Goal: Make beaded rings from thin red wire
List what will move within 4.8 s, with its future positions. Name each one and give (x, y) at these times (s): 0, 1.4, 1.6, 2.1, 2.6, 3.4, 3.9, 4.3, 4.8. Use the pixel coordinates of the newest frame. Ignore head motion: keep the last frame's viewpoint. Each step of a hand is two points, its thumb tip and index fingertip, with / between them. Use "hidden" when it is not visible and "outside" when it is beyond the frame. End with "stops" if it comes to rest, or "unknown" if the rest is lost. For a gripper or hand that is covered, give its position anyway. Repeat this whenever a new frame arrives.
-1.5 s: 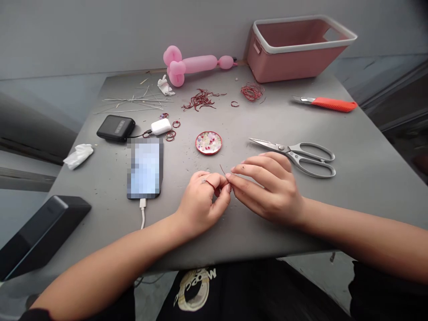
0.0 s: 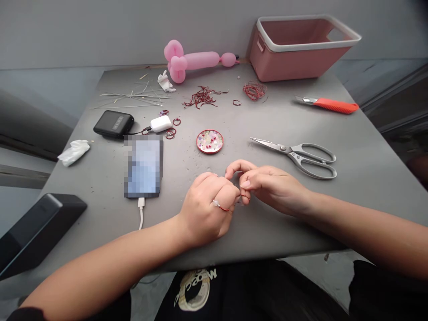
red wire ring with a pale bead: (241, 195) (237, 190) (234, 185) (234, 189) (241, 196) (234, 190) (238, 191) stops
left hand: (229, 196)/(237, 204) (228, 186)/(230, 194) (224, 183)/(227, 190) (226, 188)/(227, 196) (232, 196)/(234, 202) (227, 191)/(227, 199) stops
right hand: (241, 183)/(246, 203) (235, 190)/(237, 199) (236, 187)/(236, 192) (238, 184)/(237, 188) (239, 188)/(243, 204) (241, 187)/(233, 186) (238, 188)/(241, 201) (244, 195)/(239, 197) (240, 186)/(240, 191)

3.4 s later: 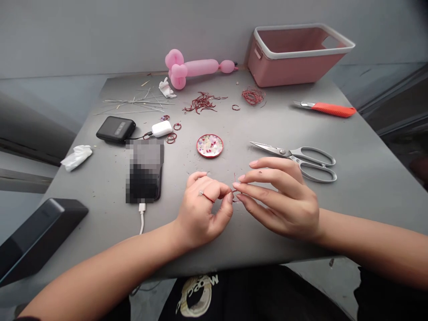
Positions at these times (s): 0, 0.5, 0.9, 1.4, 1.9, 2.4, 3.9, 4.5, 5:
red wire ring with a pale bead: (235, 194) (238, 195) (238, 197) (238, 198) (246, 214) (238, 200) (235, 194) (232, 193) (238, 198)
left hand: (227, 195)/(228, 203) (230, 195)/(230, 203) (228, 195)/(229, 203) (230, 197)/(229, 204) (235, 207)/(233, 216) (228, 196)/(227, 206) (227, 192)/(228, 198) (226, 191)/(227, 199) (228, 196)/(230, 203)
right hand: (241, 191)/(234, 191) (239, 192)/(242, 205) (244, 199)/(239, 201) (240, 191)/(240, 196) (242, 202)/(248, 219) (242, 175)/(237, 194) (239, 191)/(240, 194) (236, 187)/(238, 192) (237, 188)/(240, 204)

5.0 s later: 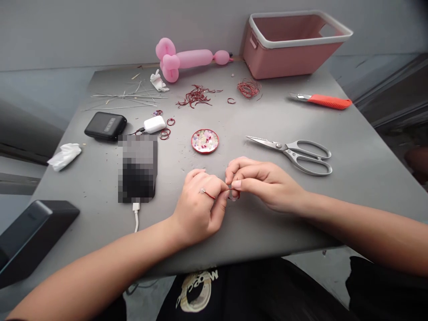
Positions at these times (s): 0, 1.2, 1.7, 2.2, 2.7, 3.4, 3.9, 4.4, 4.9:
left hand: (223, 192)/(225, 200) (222, 188)/(223, 198) (221, 189)/(222, 199) (223, 186)/(224, 196) (231, 195)/(229, 200) (229, 186)/(226, 192) (231, 193)/(228, 209) (224, 187)/(225, 200) (227, 193)/(229, 204)
right hand: (233, 184)/(236, 200) (231, 188)/(237, 199) (237, 189)/(228, 192) (235, 189)/(234, 191) (239, 194)/(245, 197) (232, 187)/(234, 191) (240, 192)/(242, 203) (238, 180)/(233, 183) (236, 190)/(230, 193)

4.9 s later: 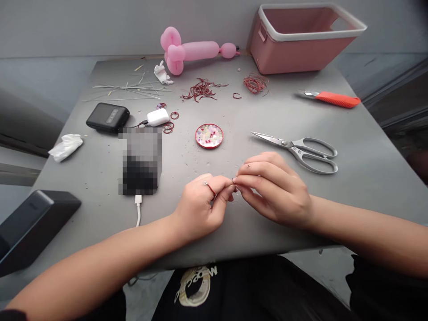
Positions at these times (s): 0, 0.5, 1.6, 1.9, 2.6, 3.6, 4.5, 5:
red wire ring with a pale bead: (234, 186) (235, 188) (240, 180) (231, 174) (232, 177) (238, 182) (241, 194) (238, 189)
left hand: (232, 188)/(234, 199) (230, 188)/(228, 197) (241, 186)/(234, 185) (229, 182)/(219, 176) (230, 183)/(224, 183) (234, 189)/(237, 192) (235, 194)/(238, 200) (230, 190)/(233, 196)
right hand: (241, 185)/(235, 187) (239, 184)/(240, 193) (249, 181)/(242, 188) (239, 183)/(230, 179) (233, 188)/(236, 187) (237, 190)/(239, 183) (242, 189)/(245, 194) (243, 179)/(243, 186)

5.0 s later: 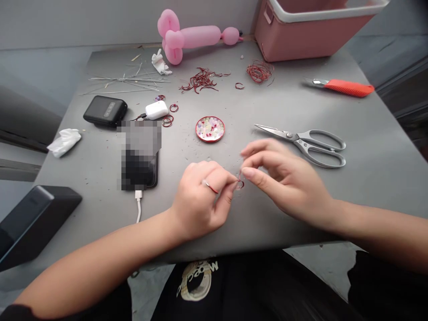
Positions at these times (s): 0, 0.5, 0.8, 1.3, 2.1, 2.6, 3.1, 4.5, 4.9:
red wire ring with a pale bead: (239, 184) (238, 183) (239, 184) (235, 184) (235, 190) (241, 194) (239, 189) (237, 183) (238, 187)
left hand: (232, 184)/(234, 191) (234, 184)/(236, 190) (233, 184)/(234, 190) (227, 179)/(226, 187) (229, 186)/(227, 195) (234, 188)/(235, 199) (232, 186)/(232, 195) (228, 184)/(232, 192) (233, 188)/(236, 197)
right hand: (245, 174)/(245, 180) (246, 182)/(233, 191) (245, 176)/(237, 184) (236, 183)/(241, 190) (238, 187)/(241, 193) (243, 182)/(244, 202) (238, 185)/(240, 185) (243, 177)/(242, 177) (247, 186)/(238, 190)

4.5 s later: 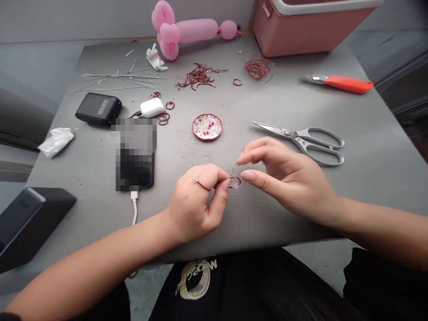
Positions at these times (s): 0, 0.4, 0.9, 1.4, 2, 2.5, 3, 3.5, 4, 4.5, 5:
red wire ring with a pale bead: (235, 183) (236, 187) (238, 190) (238, 191) (242, 197) (236, 188) stops
left hand: (226, 184)/(230, 192) (231, 188)/(234, 198) (229, 188)/(231, 197) (229, 189)/(229, 200) (229, 194)/(232, 202) (228, 189)/(229, 199) (229, 188)/(229, 195) (229, 191)/(230, 199) (227, 188)/(229, 199) (231, 191)/(231, 201) (231, 190)/(230, 200)
right hand: (241, 177)/(240, 177) (245, 186)/(235, 191) (239, 187)/(242, 194) (240, 188)/(242, 194) (239, 186)/(245, 203) (245, 183)/(238, 187) (235, 186)/(239, 199) (239, 188)/(241, 192) (238, 185)/(237, 190) (240, 186)/(242, 196) (241, 188)/(242, 189)

